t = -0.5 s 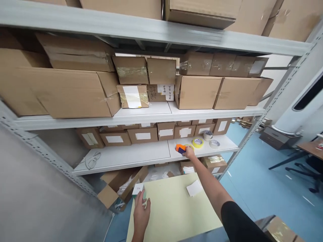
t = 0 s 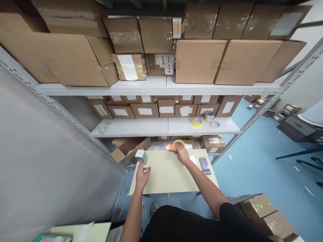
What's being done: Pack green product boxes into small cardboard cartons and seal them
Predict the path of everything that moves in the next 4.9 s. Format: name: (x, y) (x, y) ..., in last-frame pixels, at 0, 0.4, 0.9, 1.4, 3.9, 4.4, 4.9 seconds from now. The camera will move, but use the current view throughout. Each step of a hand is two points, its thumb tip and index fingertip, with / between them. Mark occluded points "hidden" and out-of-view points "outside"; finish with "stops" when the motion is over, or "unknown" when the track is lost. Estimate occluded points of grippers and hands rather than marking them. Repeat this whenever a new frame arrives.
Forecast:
orange and blue tape dispenser: (175, 147) (188, 175) (194, 177) stops
left hand: (149, 167)/(147, 162) (158, 183)/(156, 177) (155, 194)/(153, 188) outside unknown
right hand: (175, 154)/(175, 150) (188, 179)/(188, 176) (187, 181)/(188, 174) outside/(128, 222) unknown

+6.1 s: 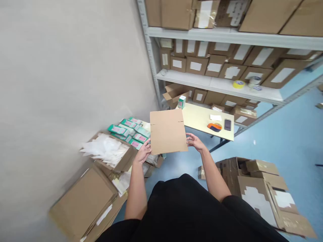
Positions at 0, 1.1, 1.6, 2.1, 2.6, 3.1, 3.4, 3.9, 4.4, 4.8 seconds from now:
small brown cardboard carton: (168, 131) (189, 104) (195, 109) (199, 109) (195, 105) stops
left hand: (152, 150)/(151, 139) (179, 106)/(179, 104) (198, 114)/(194, 111) (200, 98)/(194, 96) (193, 100)/(188, 97) (190, 105)/(191, 101) (191, 106)/(193, 102) (189, 105)/(187, 100) (188, 106)/(186, 102) (189, 103)/(187, 100)
right hand: (187, 143)/(185, 135) (200, 117)/(203, 115) (194, 121)/(195, 116) (204, 115)/(204, 113) (204, 108)/(205, 109) (205, 106)/(204, 107) stops

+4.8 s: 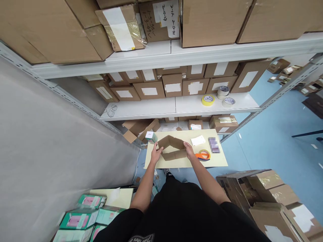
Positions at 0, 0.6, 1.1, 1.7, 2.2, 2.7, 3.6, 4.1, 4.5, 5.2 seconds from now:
left hand: (162, 147)/(158, 141) (175, 152)/(174, 143) (175, 156)/(172, 159) (172, 157)/(168, 149) (165, 146)/(159, 138) (161, 148)/(159, 140) (165, 155)/(162, 148) (167, 160)/(167, 157) (166, 156)/(165, 156) (166, 155)/(166, 155)
right hand: (184, 142)/(182, 142) (180, 145)/(178, 143) (183, 144)/(182, 142) (179, 148)/(179, 143) (179, 149)/(176, 147) (179, 145)/(179, 143) (184, 151)/(184, 144) (182, 151)/(182, 144) (179, 148)/(182, 141) (181, 153)/(179, 147)

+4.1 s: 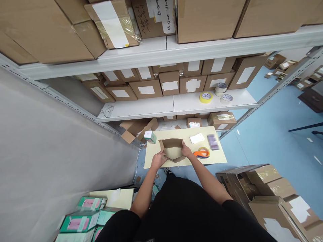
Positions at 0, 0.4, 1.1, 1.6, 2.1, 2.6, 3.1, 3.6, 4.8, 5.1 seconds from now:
left hand: (167, 158)/(167, 156) (165, 155)/(164, 155) (166, 154)/(166, 154) (165, 151)/(166, 150) (166, 149)/(163, 145) (165, 149)/(165, 137) (168, 152)/(167, 144) (167, 153)/(167, 145) (169, 158)/(166, 144) (169, 158)/(167, 144)
right hand: (181, 149)/(182, 142) (179, 147)/(181, 140) (181, 151)/(179, 145) (179, 148)/(180, 147) (180, 146)/(183, 141) (179, 146)/(183, 139) (179, 146)/(181, 140) (179, 147)/(181, 142) (198, 156)/(200, 153) (196, 153)/(197, 151)

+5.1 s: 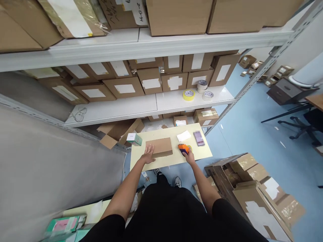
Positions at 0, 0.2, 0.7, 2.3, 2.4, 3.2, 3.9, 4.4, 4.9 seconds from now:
orange and blue tape dispenser: (184, 149) (176, 143) (164, 144) (162, 146) (163, 147) (162, 147) (161, 146) (162, 145) (155, 144)
small brown cardboard carton: (160, 147) (160, 148) (157, 148) (154, 152) stops
left hand: (156, 160)/(153, 146) (156, 161)/(153, 146) (155, 158)/(154, 146) (153, 139)/(151, 135) (153, 140)/(151, 135) (151, 139)/(151, 136) (150, 139)/(148, 131) (146, 141)/(143, 137) (138, 148)/(136, 147)
right hand: (183, 152)/(184, 150) (175, 148)/(176, 144) (164, 149)/(165, 145) (162, 152)/(162, 144) (162, 152)/(162, 144) (161, 152)/(162, 145) (160, 152)/(161, 145) (161, 145)/(163, 144) (155, 144)/(161, 145)

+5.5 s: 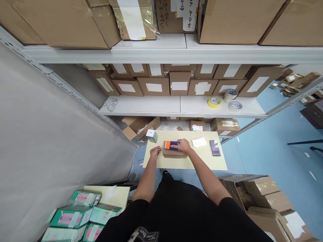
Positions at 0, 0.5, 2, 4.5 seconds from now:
orange and blue tape dispenser: (171, 145) (171, 145) (205, 148) (200, 156)
small brown cardboard carton: (174, 153) (174, 153) (178, 149) (176, 144)
left hand: (162, 147)/(160, 147) (163, 149)/(161, 145) (166, 152)/(166, 141) (169, 148)/(165, 145)
right hand: (170, 146)/(176, 146) (171, 145)/(176, 146) (202, 148)/(209, 148) (185, 151)/(186, 147)

